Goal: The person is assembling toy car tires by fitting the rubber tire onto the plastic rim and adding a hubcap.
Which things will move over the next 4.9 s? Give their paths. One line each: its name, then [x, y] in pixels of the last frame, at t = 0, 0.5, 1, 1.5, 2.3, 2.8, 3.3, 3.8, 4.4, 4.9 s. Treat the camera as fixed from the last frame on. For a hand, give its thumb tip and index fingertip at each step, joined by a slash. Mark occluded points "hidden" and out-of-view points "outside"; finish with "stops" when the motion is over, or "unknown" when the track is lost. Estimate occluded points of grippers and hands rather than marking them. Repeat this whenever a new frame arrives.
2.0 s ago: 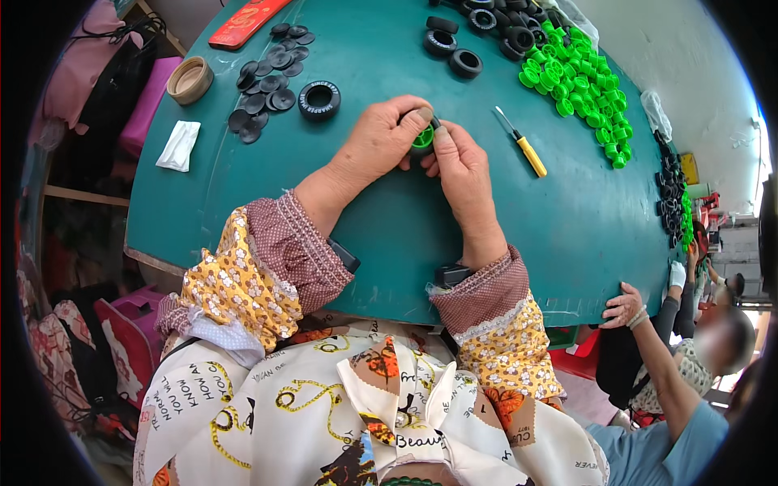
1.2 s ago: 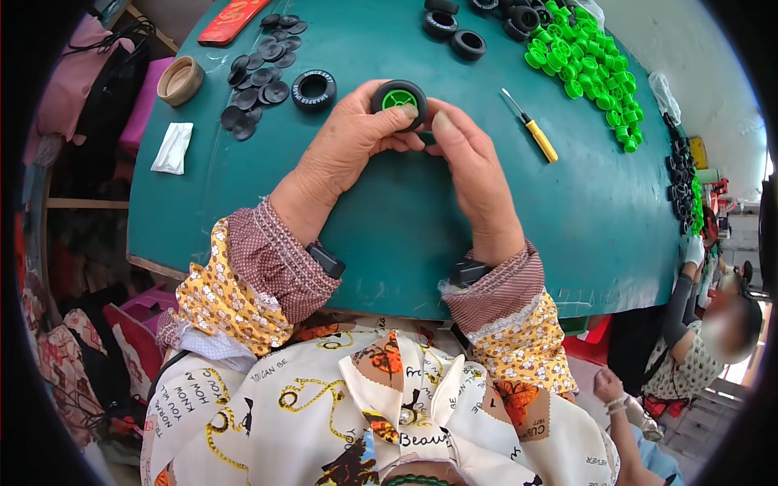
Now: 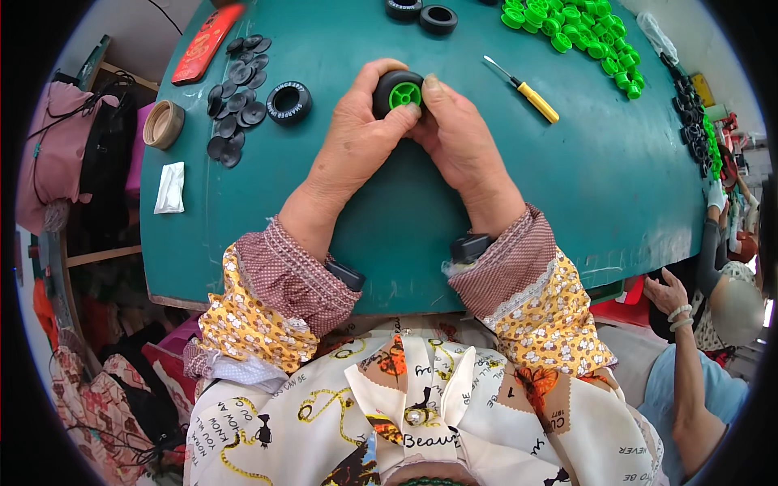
black toy wheel with green rim: [400, 96] [398, 92] [406, 103] [420, 110] [394, 130] [399, 127] [390, 131] [372, 131] [394, 108] [411, 113]
left hand: [419, 104]/[409, 70] [404, 95]/[399, 84] [421, 113]/[423, 105] [432, 124]/[433, 117] [399, 98]/[413, 100] [411, 103]/[425, 104] [365, 76]/[399, 89] [363, 85]/[388, 109] [401, 98]/[412, 101] [428, 117]/[431, 101]
right hand: [435, 70]/[402, 87] [430, 80]/[403, 90] [433, 79]/[403, 92] [445, 84]/[418, 98] [372, 160]/[389, 91] [371, 156]/[386, 102] [362, 165]/[390, 93] [362, 172]/[389, 85] [383, 144]/[401, 82] [441, 89]/[404, 102]

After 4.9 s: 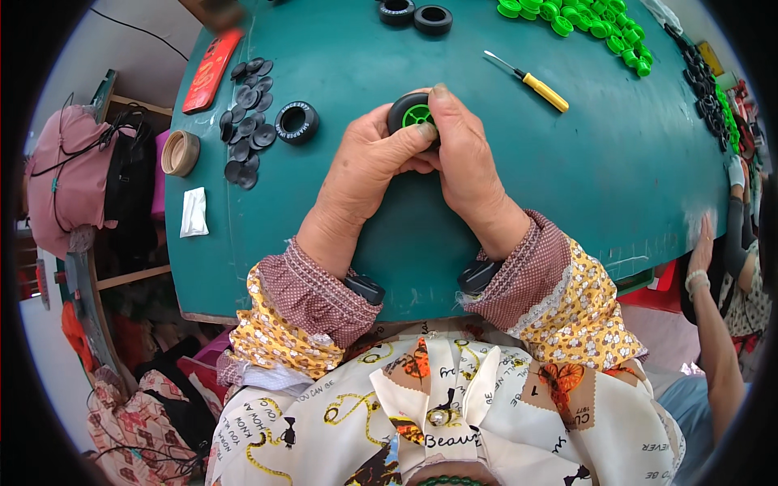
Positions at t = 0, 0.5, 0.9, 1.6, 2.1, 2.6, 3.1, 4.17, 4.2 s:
black toy wheel with green rim: [415, 120] [405, 113] [407, 116] [411, 97] [424, 124] [434, 129] [434, 132] stops
left hand: [430, 122]/[434, 105] [414, 112]/[427, 102] [419, 117]/[426, 99] [428, 128]/[393, 66] [445, 145]/[414, 94] [446, 158]/[427, 109] [429, 159]/[429, 100] [435, 165]/[429, 95] [434, 167]/[431, 98]
right hand: [441, 92]/[407, 109] [438, 79]/[400, 96] [438, 83]/[401, 99] [437, 80]/[405, 92] [448, 76]/[405, 105] [453, 81]/[424, 112] [451, 81]/[430, 114] [448, 80]/[418, 110] [447, 79]/[416, 104]

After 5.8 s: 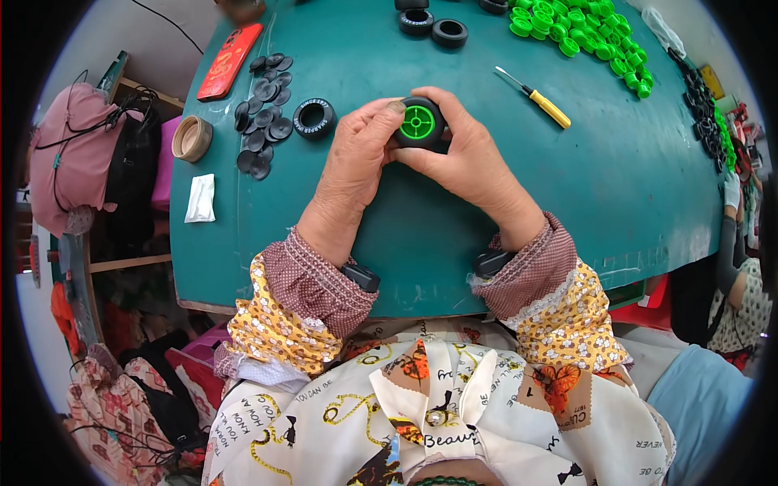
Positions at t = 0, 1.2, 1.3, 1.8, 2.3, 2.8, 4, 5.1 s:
black toy wheel with green rim: [417, 123] [425, 130] [424, 128] [424, 106] [435, 123] [432, 123] [436, 141] hidden
left hand: [395, 104]/[413, 104] [442, 136]/[439, 110] [442, 135]/[439, 109] [408, 106]/[421, 99] [435, 120]/[441, 105] [438, 126]/[437, 103] [430, 161]/[424, 119] [413, 151]/[414, 115]
right hand: [401, 153]/[417, 96] [428, 100]/[417, 103] [430, 98]/[417, 102] [447, 96]/[427, 100] [451, 93]/[428, 101] [451, 91]/[430, 96] [444, 164]/[437, 121] [644, 286]/[665, 288]

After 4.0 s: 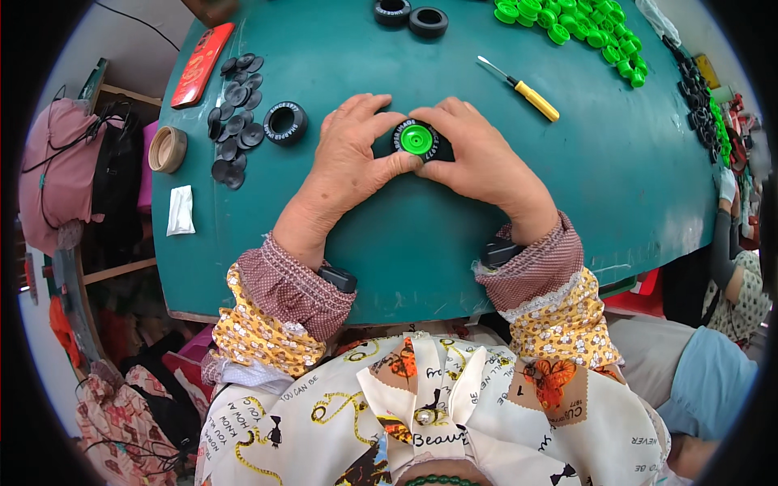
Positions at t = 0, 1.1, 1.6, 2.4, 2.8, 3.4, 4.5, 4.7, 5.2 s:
black rubber tire with white lettering: [284, 123] [284, 123] [307, 126] [347, 135] [349, 131] [343, 128] [363, 117] stops
green plastic rim: hidden hidden hidden hidden [547, 17] [452, 61] [405, 103] [393, 112] [385, 118]
left hand: [410, 161]/[403, 117] [391, 150]/[392, 112] [345, 126]/[324, 83] [375, 143]/[366, 113] [375, 137]/[366, 106] [376, 146]/[356, 79] [333, 98]/[366, 100] [341, 101]/[373, 101] [376, 114]/[385, 99]
right hand: [424, 164]/[416, 119] [635, 280]/[657, 282] [554, 179]/[556, 162] [455, 131]/[453, 129] [535, 20]/[549, 15] [450, 64]/[466, 45] [393, 119]/[409, 84] [387, 128]/[399, 92] [387, 137]/[389, 99]

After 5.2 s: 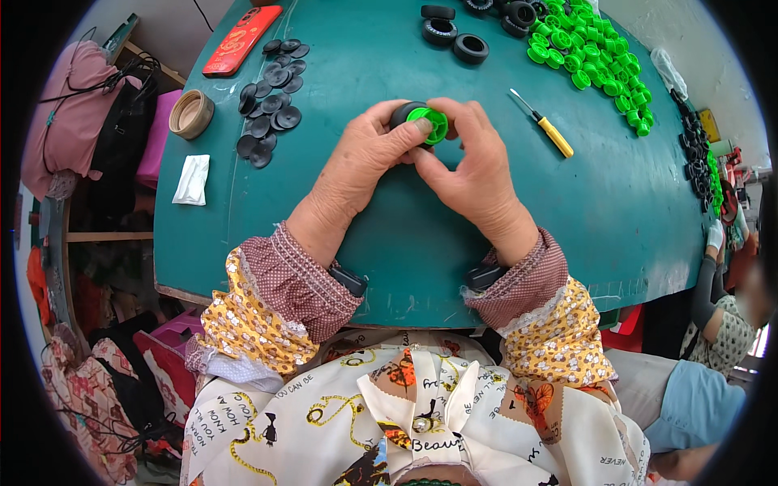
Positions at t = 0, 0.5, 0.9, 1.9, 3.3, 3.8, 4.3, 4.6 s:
black rubber tire with white lettering: [413, 122] [448, 160] [448, 163] [455, 157] [420, 127] [420, 130] [418, 130] [425, 139]
green plastic rim: [427, 125] [463, 165] [459, 168] [466, 163] [420, 127] [421, 128] [420, 129] [427, 138]
left hand: [421, 119]/[425, 108] [467, 188]/[457, 139] [442, 190]/[450, 140] [456, 180]/[459, 139] [429, 125]/[425, 115] [435, 129]/[427, 121] [441, 133]/[438, 130] [447, 147]/[446, 145]
right hand: [426, 142]/[437, 107] [488, 97]/[446, 116] [483, 102]/[448, 110] [483, 99]/[456, 105] [447, 114]/[431, 107] [440, 118]/[427, 113] [444, 112]/[421, 113] [445, 113]/[417, 117]

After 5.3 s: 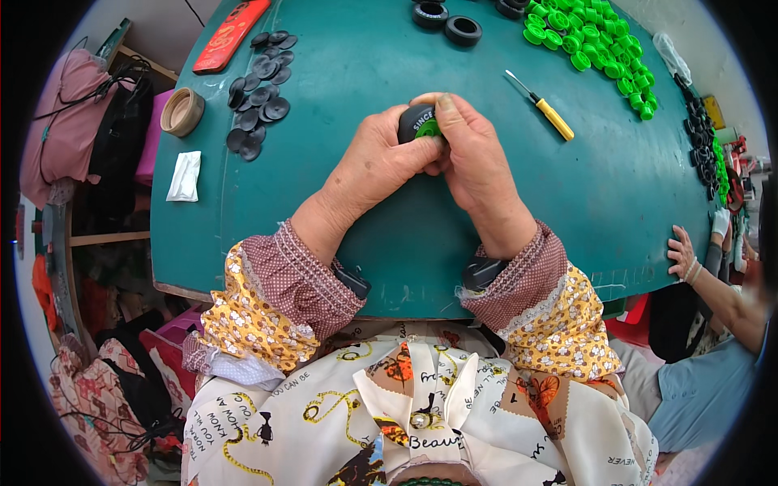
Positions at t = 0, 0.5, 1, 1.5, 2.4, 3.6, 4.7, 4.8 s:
black rubber tire with white lettering: [423, 129] [400, 108] [408, 123] [415, 121] [417, 118] [418, 129] stops
green plastic rim: [428, 131] [405, 109] [414, 125] [420, 124] [422, 121] [424, 131] stops
left hand: [446, 140]/[442, 133] [411, 99]/[412, 102] [437, 133]/[435, 130] [442, 129]/[439, 128] [436, 133]/[440, 130] [441, 143]/[436, 147] [439, 136]/[441, 134] [440, 141]/[443, 139]

